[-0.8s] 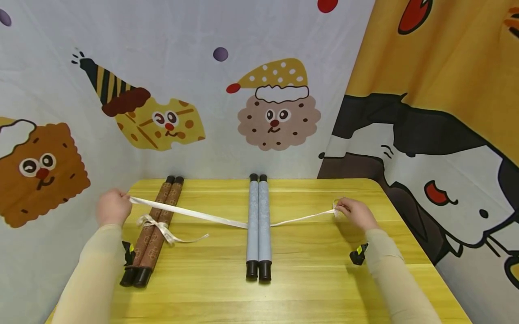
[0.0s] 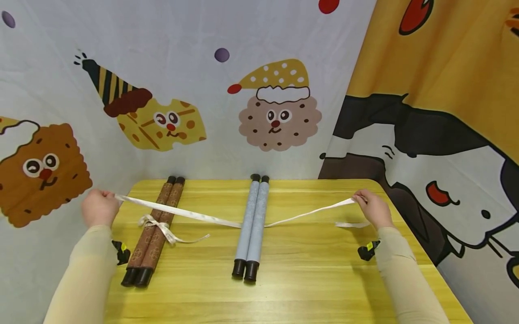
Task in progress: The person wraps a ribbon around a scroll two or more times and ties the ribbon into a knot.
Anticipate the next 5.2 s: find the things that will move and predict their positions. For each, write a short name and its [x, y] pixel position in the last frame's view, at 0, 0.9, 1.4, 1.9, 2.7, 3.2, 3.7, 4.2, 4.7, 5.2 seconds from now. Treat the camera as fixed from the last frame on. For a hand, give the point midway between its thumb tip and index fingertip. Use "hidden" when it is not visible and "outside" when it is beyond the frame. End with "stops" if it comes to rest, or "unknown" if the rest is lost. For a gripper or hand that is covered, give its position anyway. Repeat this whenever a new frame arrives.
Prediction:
left hand: [110, 198] [153, 199] [221, 223] [241, 240] [256, 250] [258, 250] [218, 229] [187, 233] [185, 229] [196, 220]
right hand: [357, 198] [330, 207] [291, 221] [268, 236] [267, 240] [272, 241] [295, 237] [318, 233] [323, 228] [316, 220]

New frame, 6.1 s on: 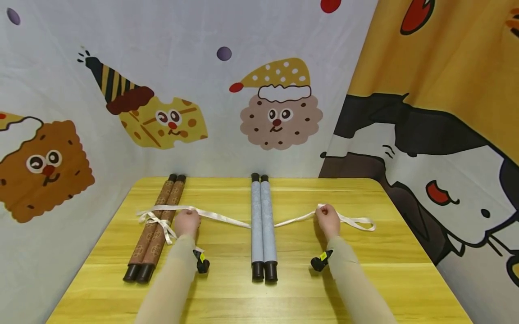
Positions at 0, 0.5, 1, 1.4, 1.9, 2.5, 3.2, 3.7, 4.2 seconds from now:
white ribbon: [249, 226] [249, 224] [247, 221] [246, 218] [255, 183] [267, 181] [264, 179] stops
left hand: [194, 214] [194, 205] [202, 189] [228, 177] [257, 176] [271, 181] [272, 187] [266, 185] [264, 186]
right hand: [321, 212] [319, 206] [309, 197] [298, 177] [270, 165] [260, 166] [258, 167] [266, 178] [265, 185]

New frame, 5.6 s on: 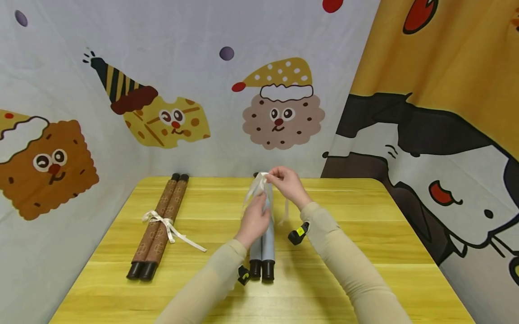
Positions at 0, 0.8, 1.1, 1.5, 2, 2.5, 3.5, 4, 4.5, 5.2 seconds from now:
white ribbon: [261, 181] [260, 196] [260, 195] [263, 190] [266, 192] [267, 198] [266, 215] stops
left hand: [267, 200] [260, 195] [261, 201] [254, 194] [244, 195] [233, 198] [205, 213] [202, 217] [192, 208] [213, 203]
right hand: [268, 177] [268, 197] [267, 195] [276, 185] [290, 176] [295, 175] [320, 197] [321, 213] [319, 219] [319, 219]

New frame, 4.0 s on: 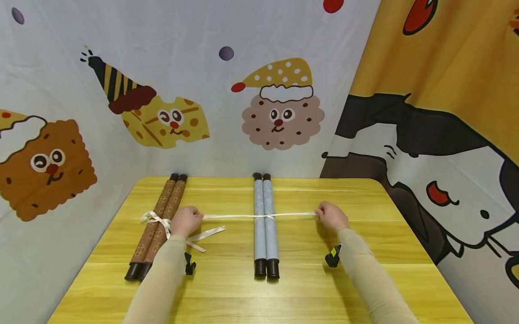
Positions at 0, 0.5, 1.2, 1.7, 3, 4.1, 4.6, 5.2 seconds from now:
left hand: [201, 217] [191, 208] [212, 204] [249, 226] [250, 208] [256, 206] [257, 208] [258, 212]
right hand: [320, 214] [318, 220] [318, 219] [318, 219] [317, 220] [343, 208] [339, 206] [278, 177]

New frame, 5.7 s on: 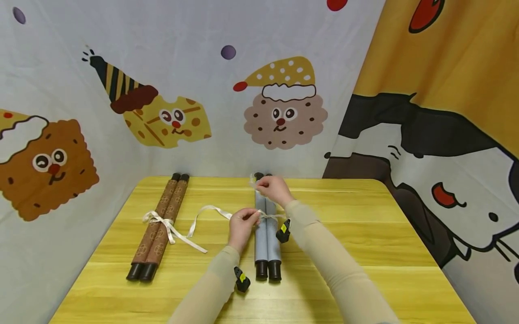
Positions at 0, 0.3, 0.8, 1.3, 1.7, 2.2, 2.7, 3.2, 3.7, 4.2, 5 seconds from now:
left hand: [261, 214] [262, 213] [260, 212] [260, 208] [249, 201] [244, 201] [246, 211] [243, 214] [235, 198] [227, 209] [277, 265]
right hand: [257, 189] [254, 194] [259, 206] [260, 211] [263, 210] stops

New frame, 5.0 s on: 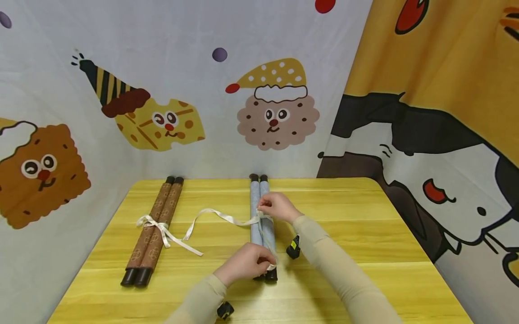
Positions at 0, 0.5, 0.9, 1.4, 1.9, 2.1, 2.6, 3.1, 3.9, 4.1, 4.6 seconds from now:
left hand: [272, 265] [283, 257] [265, 233] [254, 212] [259, 211] [261, 212] [259, 213] [259, 214] [254, 220] [254, 221] [252, 229]
right hand: [259, 209] [260, 209] [259, 208] [259, 209] [258, 209] [256, 210] [261, 214] [270, 235] [301, 227] [303, 223] [298, 229]

